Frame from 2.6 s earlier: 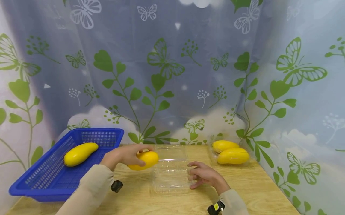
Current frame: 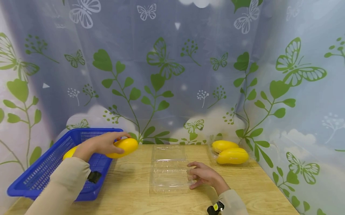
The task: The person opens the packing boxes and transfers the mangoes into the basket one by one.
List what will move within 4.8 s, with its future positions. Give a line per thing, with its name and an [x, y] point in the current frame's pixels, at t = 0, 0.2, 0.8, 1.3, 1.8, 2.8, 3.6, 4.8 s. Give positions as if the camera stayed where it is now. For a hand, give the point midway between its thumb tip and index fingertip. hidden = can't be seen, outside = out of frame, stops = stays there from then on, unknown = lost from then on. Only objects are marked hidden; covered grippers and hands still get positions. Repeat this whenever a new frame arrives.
small yellow-orange mango: [123, 148] [121, 147] [115, 146] [107, 145] [103, 145] [98, 147] [98, 149] [102, 150]
empty clear plastic clamshell box: [170, 173] [169, 173] [170, 173] [170, 172] [170, 171] [174, 169] [173, 167] [165, 162]
left hand: [131, 144] [130, 143] [124, 141] [118, 141] [112, 141] [106, 143] [105, 145] [109, 147]
right hand: [187, 165] [187, 165] [187, 166] [187, 166] [187, 166] [187, 166] [185, 165] [176, 162]

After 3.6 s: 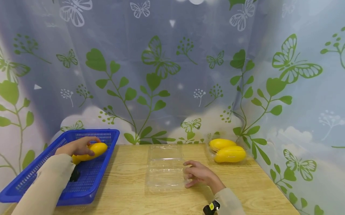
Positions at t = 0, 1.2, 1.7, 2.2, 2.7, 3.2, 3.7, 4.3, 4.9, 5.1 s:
small yellow-orange mango: [93, 151] [97, 152] [99, 151] stops
empty clear plastic clamshell box: [166, 172] [158, 167] [155, 166] [152, 167] [154, 167] [154, 166] [149, 165] stops
left hand: [101, 147] [105, 149] [104, 147] [104, 147] [106, 147] [108, 144] [120, 131] [154, 126] [186, 135] [193, 138]
right hand: [183, 165] [174, 162] [170, 161] [170, 161] [171, 159] [171, 157] [175, 154] [186, 147] [206, 136] [217, 134]

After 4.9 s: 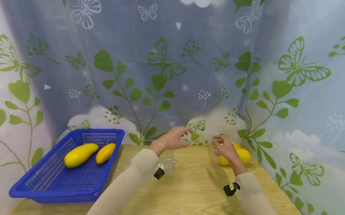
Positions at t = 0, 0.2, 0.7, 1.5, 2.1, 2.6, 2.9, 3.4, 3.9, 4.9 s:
empty clear plastic clamshell box: [163, 165] [163, 165] [163, 165] [163, 165] [163, 165] [163, 165] [156, 162] [142, 163] [138, 164] [138, 166]
clear plastic clamshell box with two mangoes: [233, 153] [233, 153] [233, 153] [233, 153] [225, 155] [219, 157] [216, 158] [204, 158] [198, 159] [196, 163]
left hand: [191, 136] [198, 139] [201, 146] [209, 151] [205, 149] [200, 151] [195, 151] [184, 150] [178, 153] [175, 157]
right hand: [211, 138] [221, 136] [236, 139] [244, 144] [240, 148] [235, 150] [231, 151] [221, 153] [215, 154] [213, 156]

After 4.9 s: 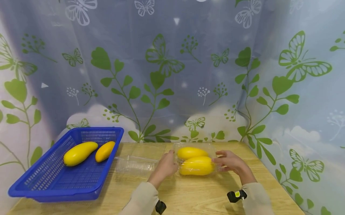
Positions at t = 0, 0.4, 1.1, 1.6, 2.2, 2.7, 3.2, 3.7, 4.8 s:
left hand: [175, 155] [175, 155] [175, 154] [176, 154] [180, 158] stops
right hand: [212, 154] [212, 154] [212, 154] [212, 154] [207, 159] [206, 160] stops

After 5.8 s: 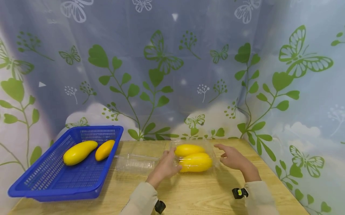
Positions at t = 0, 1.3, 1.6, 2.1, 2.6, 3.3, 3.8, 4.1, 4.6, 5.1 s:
right hand: [215, 151] [213, 156] [213, 155] [212, 157] stops

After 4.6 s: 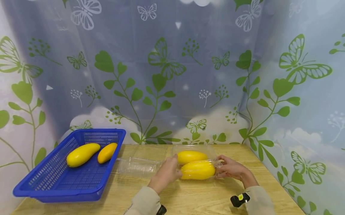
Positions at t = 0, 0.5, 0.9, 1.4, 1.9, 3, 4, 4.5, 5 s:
left hand: [177, 160] [178, 163] [177, 160] [177, 160] [179, 168] [177, 167] [177, 155] [177, 148] [176, 144]

